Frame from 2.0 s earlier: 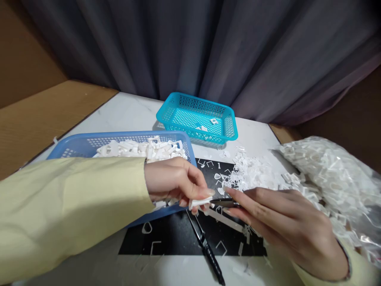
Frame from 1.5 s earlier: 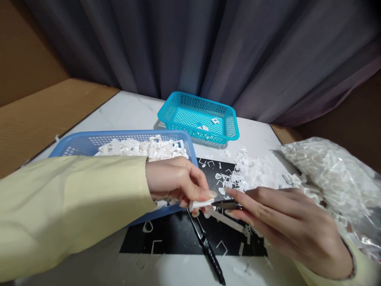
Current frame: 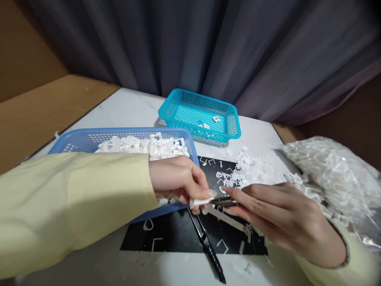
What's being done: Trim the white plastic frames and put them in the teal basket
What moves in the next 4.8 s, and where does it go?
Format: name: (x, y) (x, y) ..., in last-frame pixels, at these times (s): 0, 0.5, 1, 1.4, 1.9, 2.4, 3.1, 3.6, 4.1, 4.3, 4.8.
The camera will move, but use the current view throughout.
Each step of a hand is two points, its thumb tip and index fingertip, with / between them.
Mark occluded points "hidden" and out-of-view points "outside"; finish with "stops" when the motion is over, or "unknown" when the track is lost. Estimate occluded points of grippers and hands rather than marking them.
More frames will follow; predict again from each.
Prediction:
left hand: (224, 200)/(207, 202) (224, 199)/(208, 201) (222, 202)/(206, 202) (221, 204)/(206, 202) (226, 197)/(207, 201) (218, 204)/(207, 201) (219, 204)/(207, 201) stops
right hand: (239, 211)/(228, 192) (237, 213)/(225, 192) (236, 211)/(224, 192) (233, 214)/(222, 193) (237, 212)/(225, 195) (237, 211)/(224, 201) (242, 209)/(227, 203) (246, 208)/(232, 196) (246, 209)/(228, 199) (245, 209)/(228, 197) (244, 210)/(228, 194)

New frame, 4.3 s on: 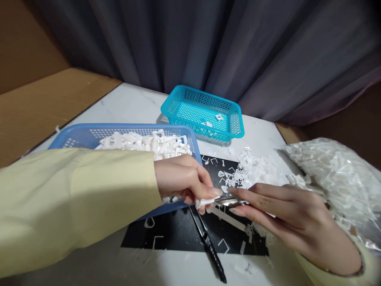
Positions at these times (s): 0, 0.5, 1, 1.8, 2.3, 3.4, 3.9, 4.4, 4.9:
right hand: (252, 212)/(234, 198) (250, 213)/(234, 195) (251, 211)/(233, 197) (250, 212)/(232, 197) (246, 211)/(230, 196) (244, 211)/(230, 197) (246, 211)/(229, 198) (243, 211)/(228, 196) (246, 212)/(230, 201)

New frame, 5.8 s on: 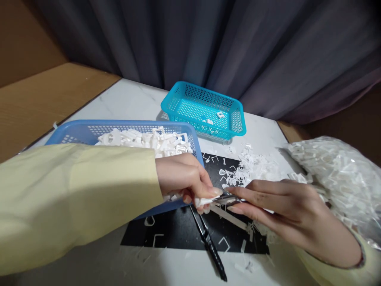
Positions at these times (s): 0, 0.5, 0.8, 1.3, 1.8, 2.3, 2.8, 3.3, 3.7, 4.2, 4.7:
pink-handled thread snips: (231, 199) (231, 199) (230, 199) (229, 200) (226, 200) (224, 201) (224, 200) (223, 200) (233, 196) (229, 197) (224, 200)
left hand: (227, 200)/(210, 204) (227, 200)/(210, 204) (224, 200)/(209, 204) (224, 199)/(209, 203) (224, 200)/(209, 203) (224, 199)/(209, 202) (224, 196)/(210, 200) (218, 197)/(210, 199) (225, 200)/(211, 200) stops
right hand: (247, 211)/(231, 196) (247, 210)/(232, 197) (243, 209)/(229, 195) (242, 211)/(226, 198) (239, 210)/(225, 199) (236, 213)/(221, 198) (234, 212)/(223, 195) (232, 213)/(221, 193) (246, 209)/(233, 189) (244, 211)/(231, 196) (236, 212)/(223, 194)

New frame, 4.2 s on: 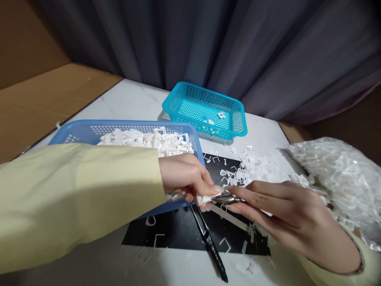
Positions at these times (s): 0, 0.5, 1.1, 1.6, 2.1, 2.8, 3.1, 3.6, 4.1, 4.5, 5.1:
white plastic frame: (207, 199) (208, 196) (210, 192) (209, 192) (210, 192) (210, 192) (210, 193) (210, 191) (210, 190) (212, 192) (216, 182)
pink-handled thread snips: (231, 198) (225, 200) (225, 200) (225, 201) (226, 201) (225, 202) (224, 204) (225, 201) (238, 195) (247, 187) (230, 200)
left hand: (227, 198)/(213, 201) (226, 199)/(213, 199) (225, 194)/(216, 194) (227, 193)/(215, 195) (226, 193)/(216, 193) (229, 190)/(215, 194) (229, 192)/(215, 194) (227, 192)/(215, 192) (229, 193)/(215, 193) (230, 189)/(215, 195) (236, 174)/(217, 183)
right hand: (245, 211)/(233, 197) (237, 213)/(225, 194) (234, 213)/(226, 194) (238, 214)/(229, 195) (237, 213)/(228, 194) (237, 215)/(227, 195) (238, 217)/(228, 196) (239, 216)/(229, 193) (249, 208)/(244, 185) (262, 203)/(253, 181) (229, 206)/(225, 190)

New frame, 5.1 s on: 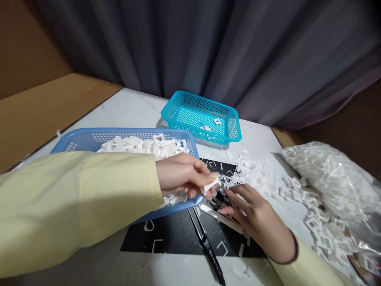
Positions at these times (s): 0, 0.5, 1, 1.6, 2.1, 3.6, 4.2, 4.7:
white plastic frame: (211, 185) (212, 178) (214, 182) (213, 175) (211, 173) (207, 174) (212, 169) (215, 168)
pink-handled thread snips: (225, 203) (235, 204) stops
long flat craft knife: (226, 222) (226, 222) (228, 219) (252, 206) (300, 203) (233, 225) (289, 204) (274, 215)
left hand: (229, 177)/(212, 186) (223, 171)/(219, 179) (230, 171)/(223, 184) (226, 168)/(217, 179) (223, 167)/(213, 179) (219, 163)/(208, 178) (220, 163)/(213, 177) (221, 162)/(215, 176)
right hand: (224, 209)/(221, 194) (228, 223)/(225, 222) (228, 219)/(208, 205) (265, 207)/(254, 191) (245, 193)/(243, 181) (223, 194)/(214, 189) (240, 171)/(243, 179) (227, 184)/(233, 194)

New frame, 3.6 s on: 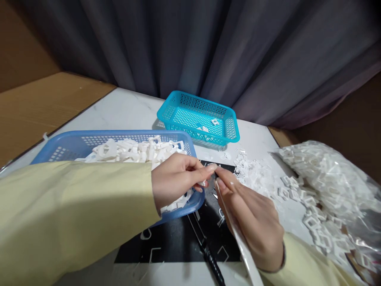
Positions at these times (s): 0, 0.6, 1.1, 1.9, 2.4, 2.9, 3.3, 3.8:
white plastic frame: (207, 179) (211, 173) (213, 171) (212, 174) (208, 181) (210, 181) stops
long flat craft knife: (239, 238) (295, 213) (280, 228) (253, 233) (233, 237) (290, 207) (299, 216) (288, 220)
left hand: (219, 167)/(208, 183) (221, 166)/(214, 182) (221, 166)/(216, 181) (221, 168)/(213, 181) (219, 166)/(213, 184) (223, 169)/(215, 186) stops
right hand: (224, 199)/(215, 194) (241, 174)/(244, 183) (229, 188)/(235, 199) (226, 191)/(224, 200) (223, 196)/(214, 193) (241, 171)/(242, 176) (237, 190)/(242, 200) (236, 191)/(236, 198)

